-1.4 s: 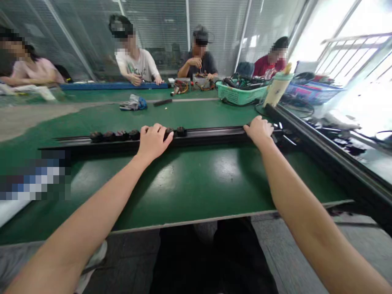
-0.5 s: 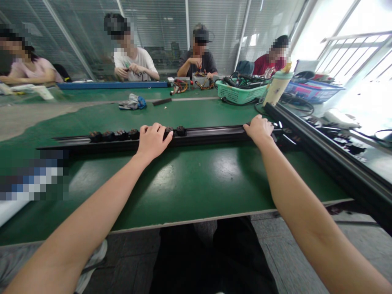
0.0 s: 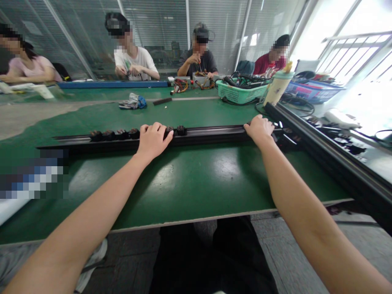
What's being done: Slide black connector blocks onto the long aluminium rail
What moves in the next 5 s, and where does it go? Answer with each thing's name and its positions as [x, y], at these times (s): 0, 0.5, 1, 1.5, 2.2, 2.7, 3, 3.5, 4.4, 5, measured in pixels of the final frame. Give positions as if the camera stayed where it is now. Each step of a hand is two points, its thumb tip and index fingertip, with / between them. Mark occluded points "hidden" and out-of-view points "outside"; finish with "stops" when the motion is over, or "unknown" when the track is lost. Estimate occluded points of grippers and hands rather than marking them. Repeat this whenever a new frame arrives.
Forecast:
right hand: [246, 126]/[257, 120] [245, 126]/[257, 120] [247, 126]/[260, 120] [248, 126]/[261, 120] [250, 126]/[263, 120] [251, 126]/[265, 120] [252, 126]/[266, 120] [252, 126]/[267, 120] [254, 126]/[269, 119] [257, 126]/[269, 120]

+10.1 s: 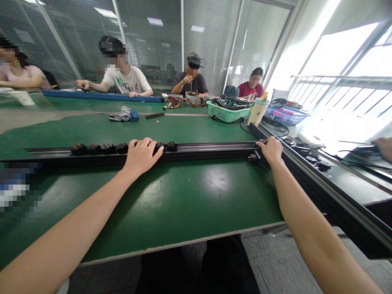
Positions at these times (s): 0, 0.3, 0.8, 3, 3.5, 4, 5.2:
black connector block: [263, 142] [264, 142] [265, 142] [256, 141] [250, 143] stops

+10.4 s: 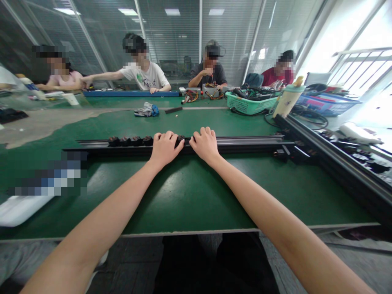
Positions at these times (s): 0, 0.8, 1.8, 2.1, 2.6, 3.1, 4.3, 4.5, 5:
right hand: [193, 137]/[195, 139] [194, 138]/[196, 140] [197, 138]/[198, 140] [197, 138]/[199, 140] [197, 137]/[199, 135] stops

